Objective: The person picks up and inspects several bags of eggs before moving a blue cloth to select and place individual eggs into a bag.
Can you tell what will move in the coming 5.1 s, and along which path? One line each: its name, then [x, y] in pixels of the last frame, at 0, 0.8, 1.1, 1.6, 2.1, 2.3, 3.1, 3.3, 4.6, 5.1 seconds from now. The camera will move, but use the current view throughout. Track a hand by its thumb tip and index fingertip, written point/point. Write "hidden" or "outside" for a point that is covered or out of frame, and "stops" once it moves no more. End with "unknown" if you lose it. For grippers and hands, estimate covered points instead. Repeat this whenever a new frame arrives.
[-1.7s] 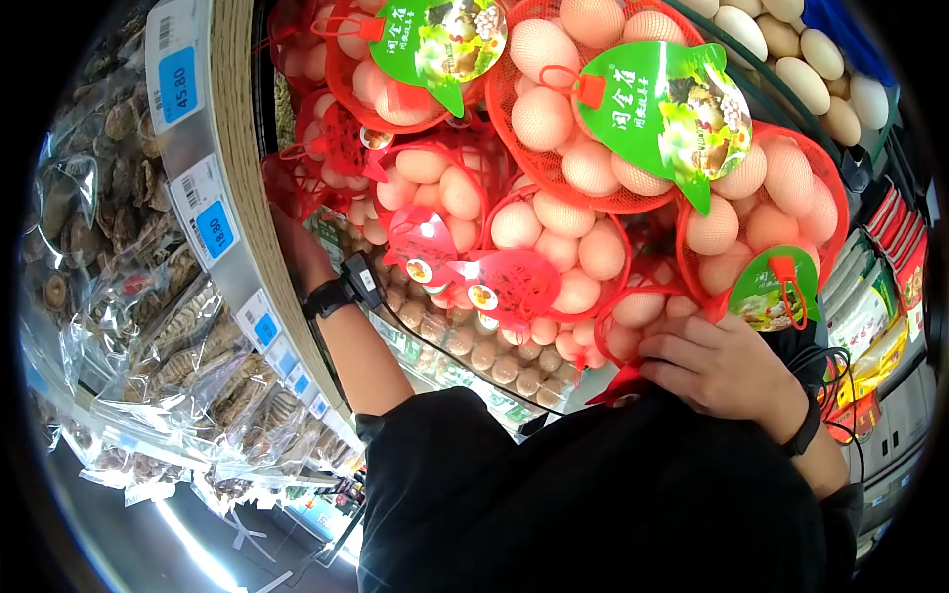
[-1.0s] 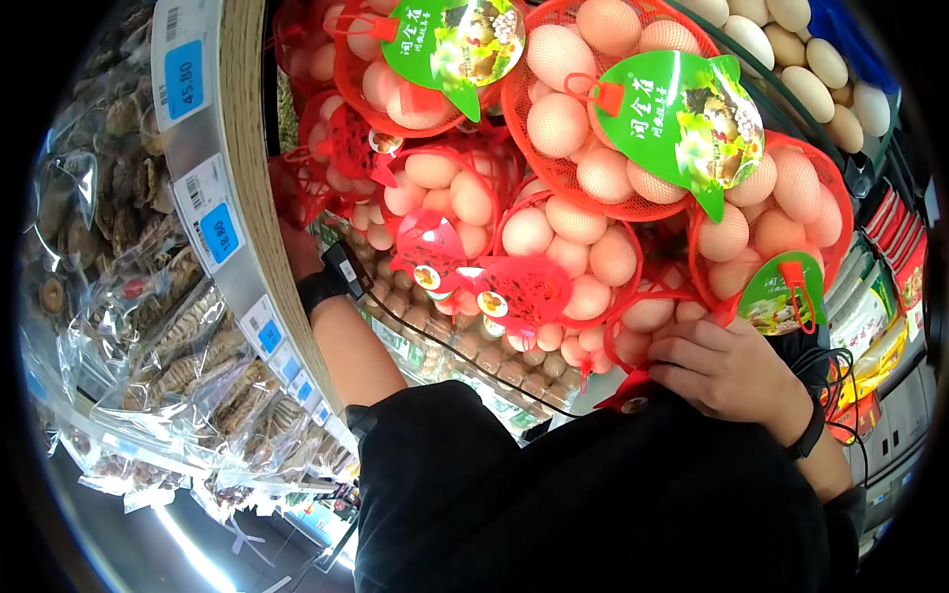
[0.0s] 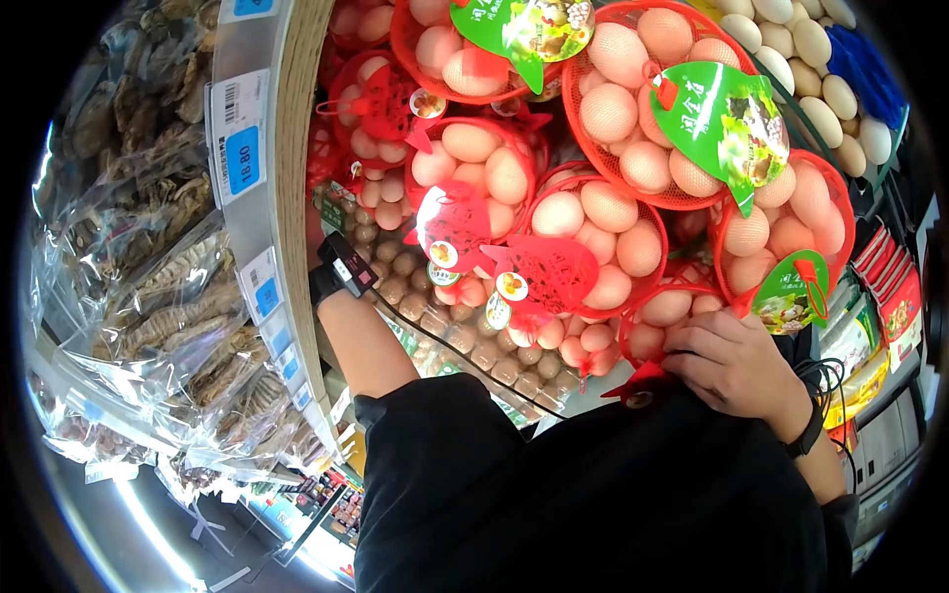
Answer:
red mesh bag of eggs with oval tag: [383, 196] [386, 198] [383, 203] [378, 192] [374, 198] [375, 198] [387, 189] [396, 179] [381, 182] [372, 185]
left hand: [287, 176]/[282, 173] [305, 91]/[274, 77] [298, 95]/[285, 77] [308, 166]/[303, 164] [359, 158]/[328, 145] [360, 156]/[332, 145] [349, 154]/[324, 150] [371, 181]/[348, 171] [352, 218]/[348, 213] [341, 221]/[344, 215]
right hand: [688, 369]/[673, 360] [690, 371]/[676, 361] [686, 369]/[675, 363] [686, 372]/[681, 363] [685, 370]/[679, 362] [686, 372]/[678, 362] [677, 372]/[670, 365] [672, 376]/[664, 370] [661, 378]/[655, 373] [658, 380]/[652, 376]

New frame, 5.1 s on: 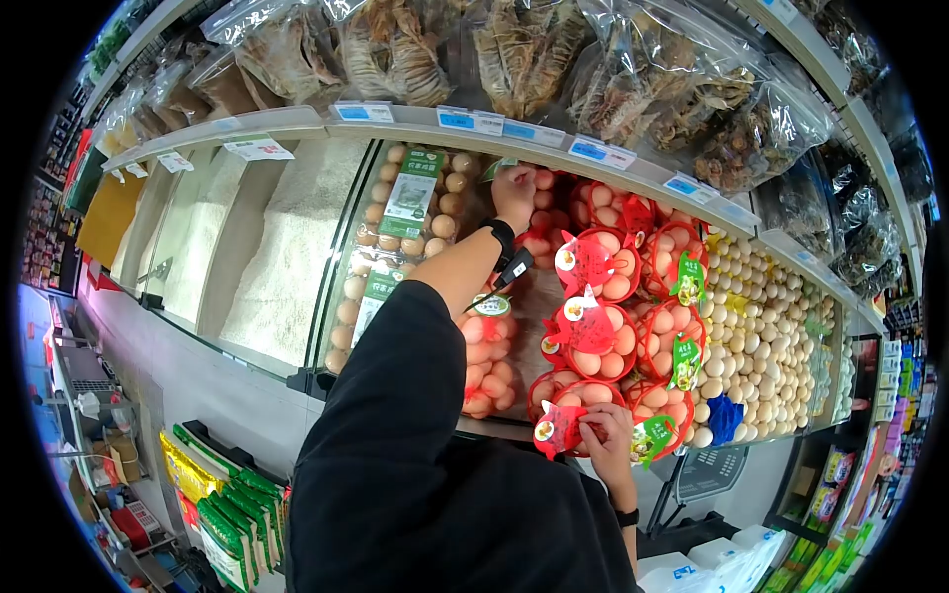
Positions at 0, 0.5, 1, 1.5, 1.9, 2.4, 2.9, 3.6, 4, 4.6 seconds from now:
red mesh bag of eggs with oval tag: [540, 185] [517, 193] [509, 199] [501, 201] stops
left hand: [532, 168]/[532, 169] [518, 155]/[513, 157] [504, 168]/[499, 167] [492, 171]/[488, 170] [503, 185]/[497, 181] [545, 236]/[542, 220] [540, 231]/[537, 228] [540, 214]/[538, 234] [546, 210]/[545, 231] [550, 219]/[545, 225]

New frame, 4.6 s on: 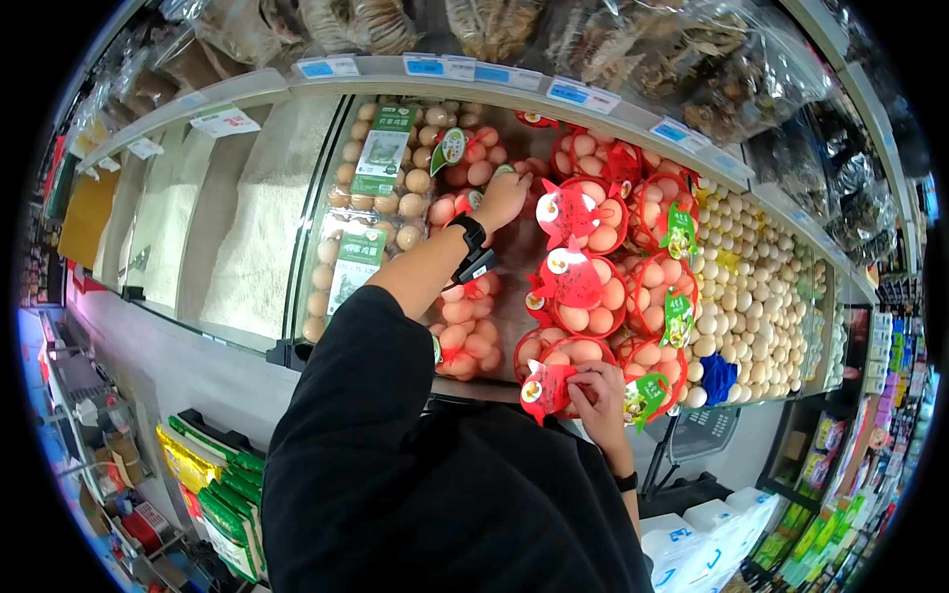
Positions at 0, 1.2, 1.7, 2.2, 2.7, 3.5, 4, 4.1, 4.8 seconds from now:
red mesh bag of eggs with oval tag: [532, 181] [505, 185] stops
left hand: [531, 170]/[527, 177] [547, 375]/[548, 360] [563, 394]/[558, 379] [560, 409]/[553, 396] [552, 325]/[548, 313] [578, 309]/[568, 291] [572, 308]/[574, 305] [569, 308]/[572, 303] [545, 300]/[551, 295]
right hand: [572, 384]/[576, 377] [771, 358]/[778, 333] [658, 321]/[684, 266] [646, 318]/[679, 262] stops

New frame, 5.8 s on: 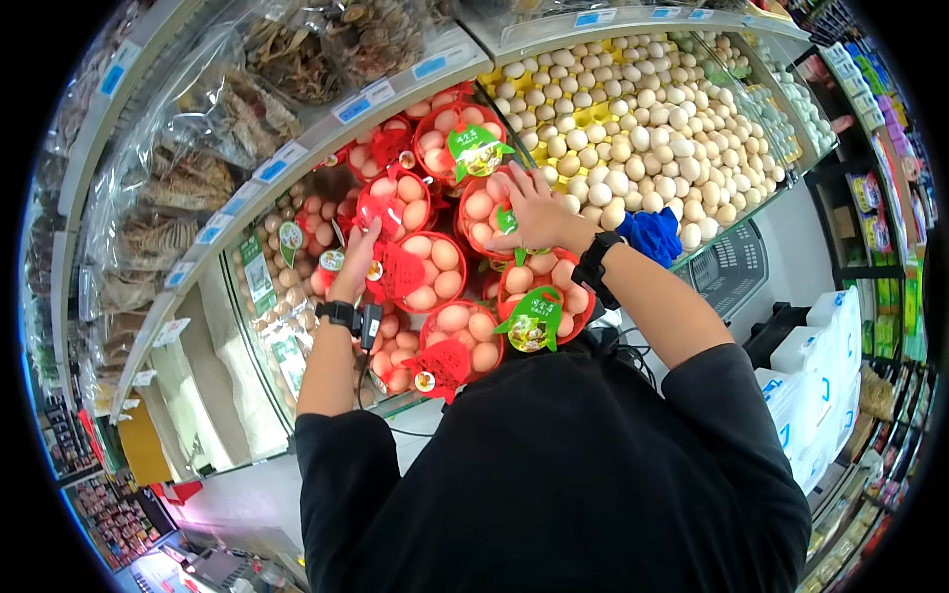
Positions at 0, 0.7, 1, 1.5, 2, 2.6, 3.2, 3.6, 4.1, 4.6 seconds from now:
left hand: [376, 214]/[379, 212] [374, 223]/[354, 215] [435, 329]/[417, 294] [485, 365]/[438, 324] [491, 365]/[447, 314] [465, 374]/[450, 323] [470, 375]/[453, 323] [473, 380]/[453, 323] [472, 380]/[448, 322] [478, 371]/[450, 320]
right hand: [491, 244]/[506, 170] [488, 242]/[501, 168] [508, 254]/[522, 188] [531, 345]/[554, 269] [530, 348]/[540, 264] [520, 343]/[527, 267] [524, 346]/[539, 262] [553, 334]/[566, 255] [558, 342]/[571, 256] [601, 336]/[613, 276]

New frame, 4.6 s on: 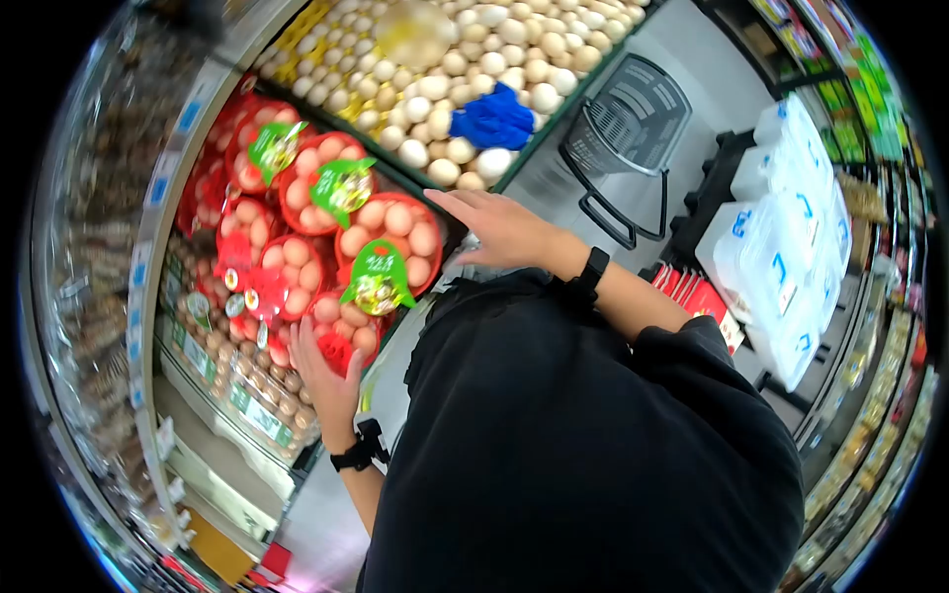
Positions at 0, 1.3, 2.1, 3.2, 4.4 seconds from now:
blue cloth: [492, 119] [492, 119] [493, 121] [509, 82] [599, 7]
gray shopping basket: [629, 119] [652, 100] [661, 72] [673, 36] [673, 36]
left hand: [360, 347]/[307, 315] [537, 180]/[525, 162] [529, 122]/[484, 84] [507, 55]/[504, 31] [491, 39]/[473, 33]
right hand: [461, 255]/[433, 188] [637, 204]/[635, 172] [678, 143]/[665, 134] [686, 94]/[675, 90] outside

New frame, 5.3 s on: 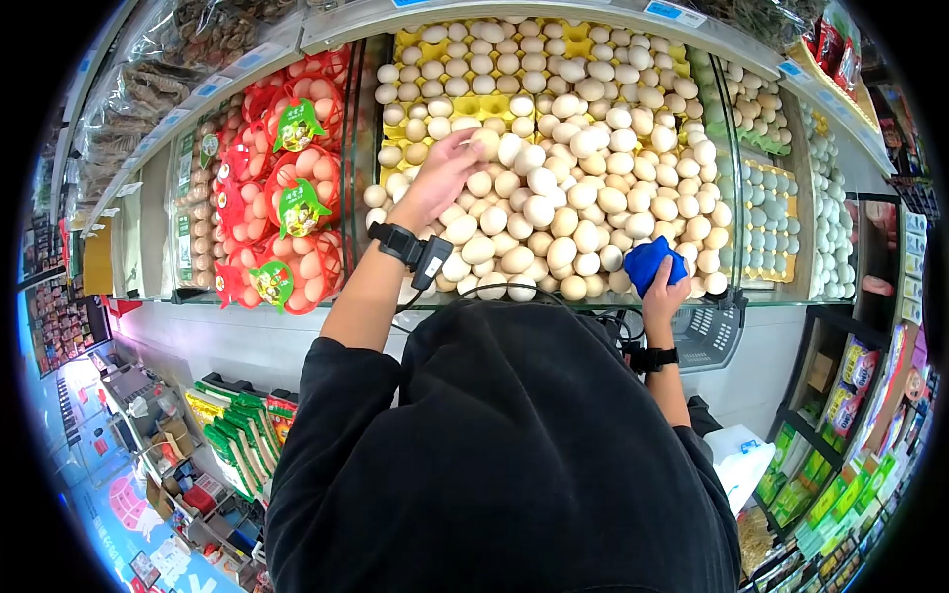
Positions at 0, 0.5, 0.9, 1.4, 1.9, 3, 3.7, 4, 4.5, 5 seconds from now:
blue cloth: [651, 265] [652, 265] [652, 268] [651, 267] [653, 255] [649, 217] [648, 213] [633, 214] [651, 228] [651, 228]
cream egg: [483, 144] [450, 98] [471, 103] [473, 104] [473, 122] hidden hidden hidden hidden hidden
white egg: hidden hidden hidden hidden [533, 157] [500, 102] stops
left hand: [480, 138]/[484, 127] [460, 94]/[454, 85] [476, 106]/[470, 90] [475, 103]/[471, 92] [531, 158]/[524, 144] [494, 110]/[499, 93] [503, 111]/[507, 90] [417, 176]/[412, 158] [391, 288]/[375, 272] [410, 300]/[392, 276]
right hand: [666, 253]/[662, 254] [666, 254]/[664, 252] [665, 255]/[668, 252] [662, 255]/[665, 252] [664, 235]/[667, 241] [643, 216]/[659, 195] [639, 215]/[653, 186] [615, 213]/[627, 175] [547, 241]/[544, 207] [551, 257]/[550, 225]

